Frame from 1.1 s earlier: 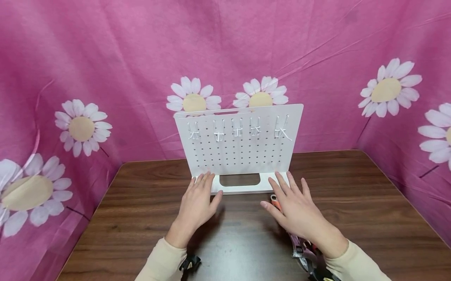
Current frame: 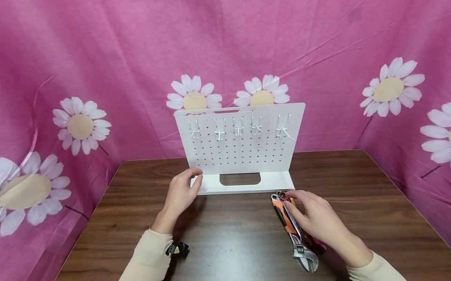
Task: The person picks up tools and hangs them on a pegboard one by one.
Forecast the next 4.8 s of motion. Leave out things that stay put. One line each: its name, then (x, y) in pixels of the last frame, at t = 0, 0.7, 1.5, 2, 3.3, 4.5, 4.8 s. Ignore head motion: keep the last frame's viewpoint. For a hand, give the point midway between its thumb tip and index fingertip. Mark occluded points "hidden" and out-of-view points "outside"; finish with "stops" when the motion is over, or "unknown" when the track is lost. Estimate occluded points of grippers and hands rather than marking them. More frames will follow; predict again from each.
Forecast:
red combination wrench: (300, 222) (300, 222) (300, 222) (298, 220) (305, 221) (293, 211) (287, 208)
left hand: (205, 176) (193, 166) (192, 161) (192, 155) stops
right hand: (290, 202) (304, 210) (304, 222) (303, 223) (308, 219) (296, 210) (290, 208)

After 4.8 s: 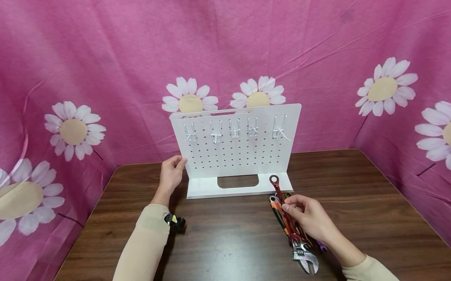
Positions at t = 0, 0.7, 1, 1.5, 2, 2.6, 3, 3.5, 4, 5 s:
red combination wrench: (285, 209) (271, 202) (265, 200) (255, 192) (246, 190) (239, 186) (235, 187) (228, 181) (218, 177) (199, 168)
right hand: (288, 209) (276, 203) (269, 199) (259, 193) (250, 192) (243, 189) (238, 188) (232, 184) (221, 179) (201, 169)

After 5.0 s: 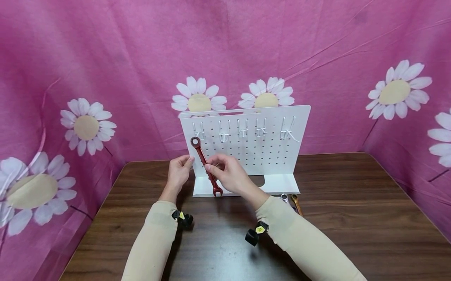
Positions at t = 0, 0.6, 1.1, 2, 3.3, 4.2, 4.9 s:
red combination wrench: (206, 166) (205, 165) (203, 160) (202, 151) stops
right hand: (209, 168) (207, 165) (206, 161) (210, 161) (248, 177) (276, 189) (291, 203)

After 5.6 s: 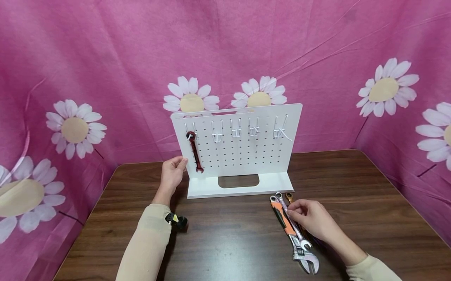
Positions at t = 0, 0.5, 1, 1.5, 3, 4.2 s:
silver combination wrench: (292, 221) (292, 221) (292, 221) (294, 218) (276, 200) (250, 184)
right hand: (293, 215) (295, 219) (297, 221) (299, 219) (279, 197) (253, 183)

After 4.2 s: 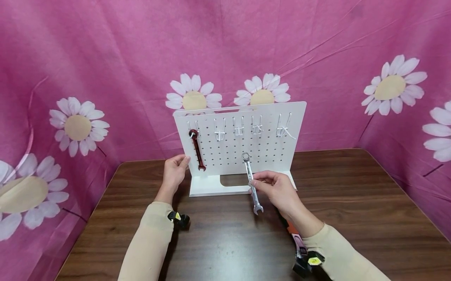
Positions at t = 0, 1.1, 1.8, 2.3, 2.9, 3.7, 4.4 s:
silver combination wrench: (252, 183) (228, 172) (225, 171) (226, 165) (224, 156) (222, 149) (222, 149)
right hand: (256, 182) (230, 171) (228, 169) (229, 164) (227, 156) (234, 159) (253, 166)

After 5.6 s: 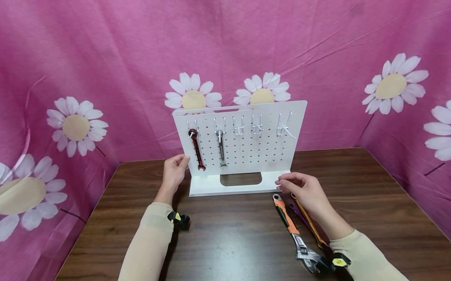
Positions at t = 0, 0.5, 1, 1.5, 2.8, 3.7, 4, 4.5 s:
gold combination wrench: (307, 220) (307, 220) (307, 220) (307, 220) (309, 223) (309, 212) (304, 210) (298, 206)
right hand: (285, 181) (295, 188) (307, 197) (313, 213) (315, 223) (312, 208) (306, 206) (300, 202)

